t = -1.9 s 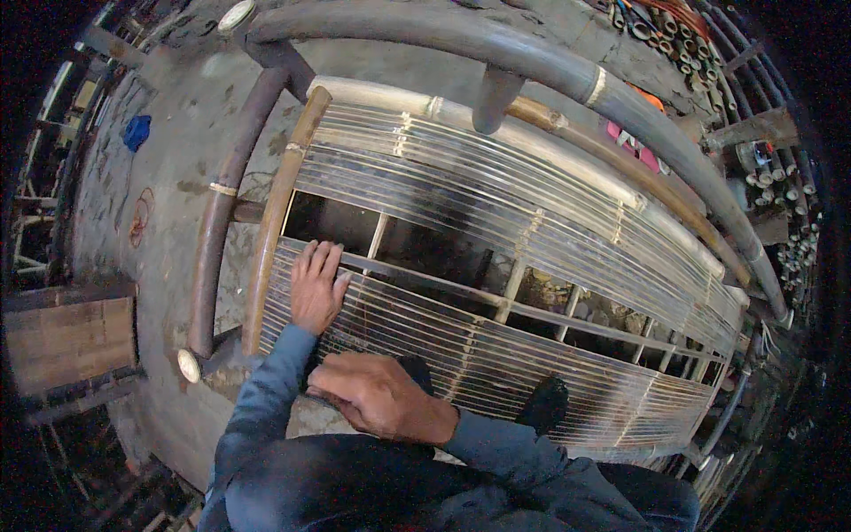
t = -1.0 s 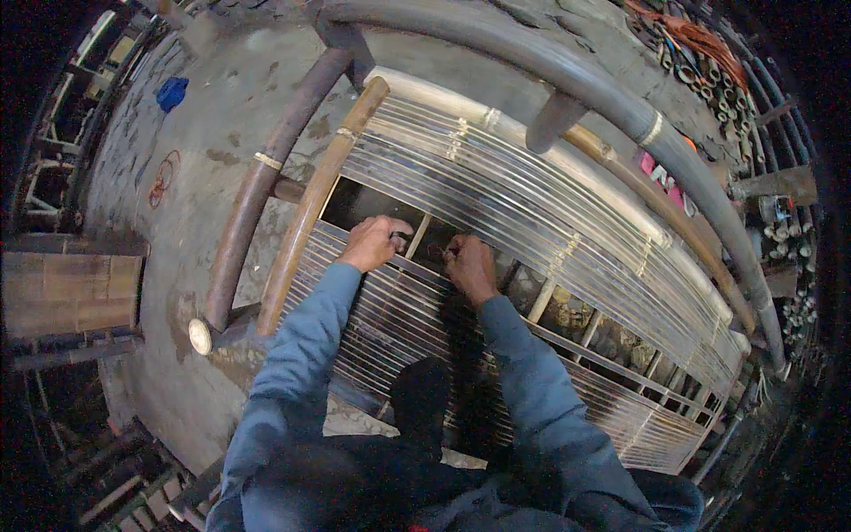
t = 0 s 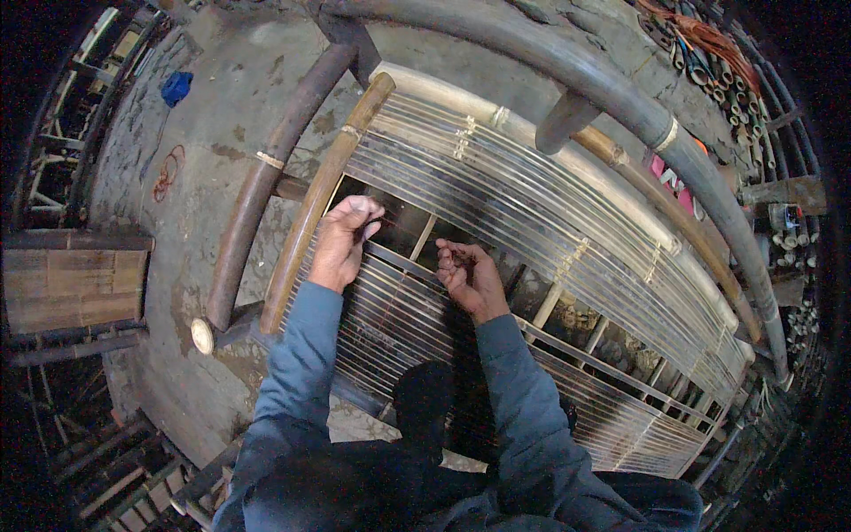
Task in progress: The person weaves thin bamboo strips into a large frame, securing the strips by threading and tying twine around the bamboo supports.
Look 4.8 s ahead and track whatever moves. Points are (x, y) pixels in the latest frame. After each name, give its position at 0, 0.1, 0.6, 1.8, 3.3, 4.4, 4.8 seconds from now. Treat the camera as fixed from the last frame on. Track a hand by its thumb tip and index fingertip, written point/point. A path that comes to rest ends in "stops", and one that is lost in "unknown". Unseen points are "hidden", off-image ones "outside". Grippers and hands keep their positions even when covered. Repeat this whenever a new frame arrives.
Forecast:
thin reddish-brown twine: (406, 231) (399, 231) (74, 256) (380, 317) (412, 292) hidden hidden
thin reddish-brown twine: hidden hidden hidden hidden hidden (578, 378) (580, 397)
left hand: (363, 204)/(367, 206) (335, 195)/(342, 203) (102, 291)/(116, 301) (340, 429)/(342, 433) (425, 349)/(419, 346) (541, 353)/(547, 335) (560, 369)/(556, 348)
right hand: (458, 247)/(440, 240) (460, 247)/(441, 240) (423, 254)/(417, 232) (418, 322)/(419, 317) (416, 399)/(422, 392) (583, 389)/(588, 390) (594, 424)/(586, 424)

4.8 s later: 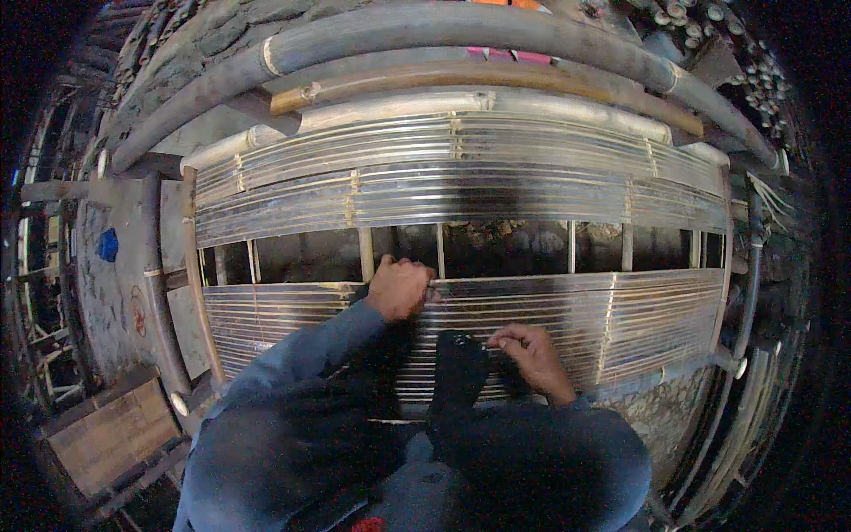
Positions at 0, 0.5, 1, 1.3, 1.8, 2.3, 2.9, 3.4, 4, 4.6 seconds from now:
thin reddish-brown twine: (465, 319) (486, 342) (535, 304) (454, 257) (447, 263) (526, 287) (532, 366) (530, 329) (524, 278) (634, 312)
left hand: (436, 299)/(427, 280) (477, 352)/(469, 339) (458, 282)/(458, 275) (431, 261)/(438, 255) (427, 256)/(434, 257) (436, 261)/(436, 266) (482, 327)/(474, 320) (480, 253)/(481, 247) (459, 226)/(461, 226) (588, 314)/(593, 290)
right hand: (502, 341)/(495, 344) (503, 369)/(494, 374) (615, 317)/(608, 323) (477, 264)/(477, 254) (459, 259)/(455, 253) (641, 331)/(636, 319) (629, 408)/(621, 412) (570, 419)/(579, 419) (584, 298)/(588, 299) (672, 340)/(659, 343)

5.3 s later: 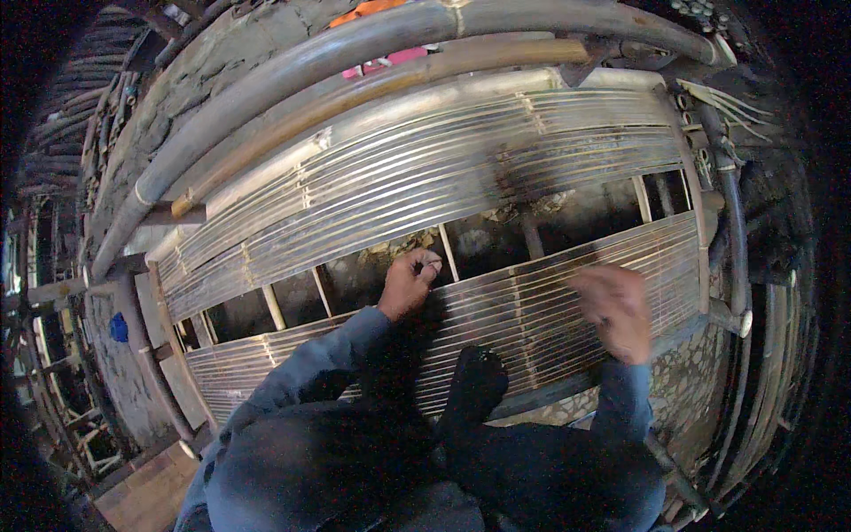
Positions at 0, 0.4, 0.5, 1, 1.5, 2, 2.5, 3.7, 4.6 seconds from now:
thin reddish-brown twine: (519, 279) (448, 264) (455, 270) (459, 279) (597, 362) hidden hidden hidden hidden
thin reddish-brown twine: hidden hidden hidden hidden hidden hidden hidden (696, 290) (630, 224)
left hand: (431, 270)/(433, 265) (443, 268)/(447, 256) (442, 271)/(444, 266) (446, 281)/(444, 282) (494, 307)/(491, 293) (505, 320)/(515, 295) (444, 193)/(450, 181) (677, 260)/(669, 251) (625, 221)/(620, 218)
right hand: (579, 287)/(576, 278) (465, 263)/(464, 256) (463, 265)/(461, 258) (474, 281)/(475, 276) (720, 402)/(710, 404) (625, 432)/(622, 428) (672, 325)/(688, 312) (732, 307)/(725, 313) (639, 214)/(633, 205)

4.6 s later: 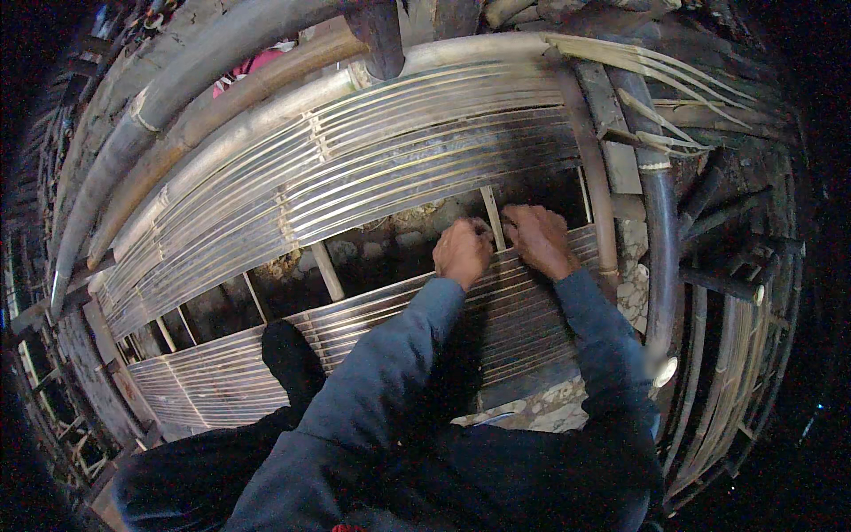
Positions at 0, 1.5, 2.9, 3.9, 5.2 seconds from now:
thin reddish-brown twine: (500, 241) hidden (464, 286) (489, 265) (503, 227)
long thin bamboo slat: (246, 270) (246, 274) (277, 311) (271, 314) (266, 317)
left hand: (490, 239)/(487, 233) (440, 240)/(425, 200) (454, 255)/(445, 253) (447, 266)/(452, 250) (489, 233)/(475, 221)
right hand: (515, 227)/(510, 215) (577, 304)/(574, 318) (480, 294)/(482, 302) (502, 295)/(497, 270) (523, 219)/(522, 211)

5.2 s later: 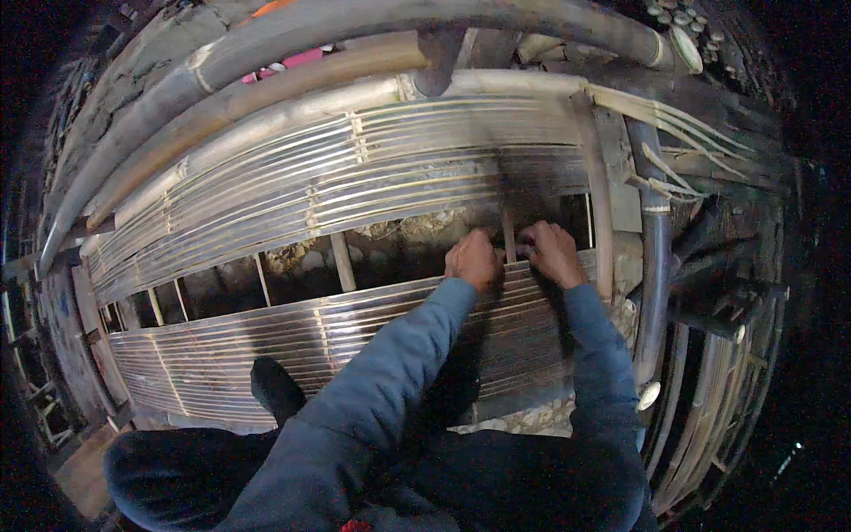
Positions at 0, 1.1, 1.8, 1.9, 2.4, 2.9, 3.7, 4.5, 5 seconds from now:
thin reddish-brown twine: (512, 250) (403, 221) (482, 258) (491, 264) (569, 316) (508, 291) (553, 298) (547, 295) (534, 278)
long thin bamboo slat: (270, 309) (298, 301) (269, 307) (269, 307) (269, 307) (269, 307) (269, 307) (269, 307) hidden
long thin bamboo slat: hidden hidden hidden hidden (262, 249) (262, 249) (252, 254) (263, 300) (262, 299)
left hand: (499, 255)/(486, 242) (212, 156)/(236, 141) (443, 249)/(453, 248) (468, 260)/(478, 260) (483, 239)/(488, 223) (545, 364)/(536, 345) (483, 243)/(478, 198) (483, 262)/(479, 252) (504, 249)/(495, 245)
right hand: (531, 245)/(530, 237) (546, 244)/(556, 237) (537, 246)/(525, 219) (511, 268)/(503, 234) (642, 393)/(646, 382) (616, 445)/(611, 442) (596, 336)/(591, 342) (587, 287)/(584, 274) (533, 234)/(536, 218)

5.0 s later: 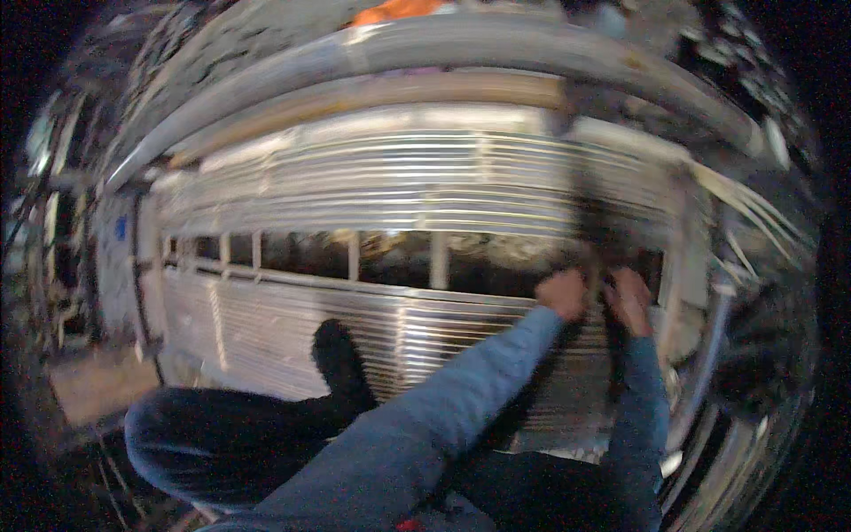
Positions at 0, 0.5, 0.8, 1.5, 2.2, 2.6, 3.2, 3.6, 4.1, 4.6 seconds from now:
thin reddish-brown twine: (606, 331) (598, 314) (593, 304) (649, 349) (580, 360) (588, 342) (599, 315) (605, 331) (612, 324) (590, 295)
long thin bamboo slat: (361, 229) (361, 229) (361, 229) (361, 229) (361, 229) (361, 229) (359, 242) (380, 251) (372, 266) (368, 261)
left hand: (583, 296)/(575, 291) (597, 297)/(591, 292) (589, 303)/(591, 294) (586, 298)/(589, 281) (572, 334)/(590, 314) (524, 271)/(521, 267) (494, 236)/(501, 248) (565, 265)/(567, 252) (565, 278)/(563, 268) (573, 281)/(563, 267)
right hand: (611, 289)/(617, 275) (620, 298)/(626, 286) (600, 307)/(595, 289) (730, 448)/(724, 448) (568, 451)/(567, 451) (578, 434)/(582, 430) (606, 326)/(612, 322) (614, 360)/(612, 357) (642, 317)/(645, 299) (595, 281)/(601, 266)

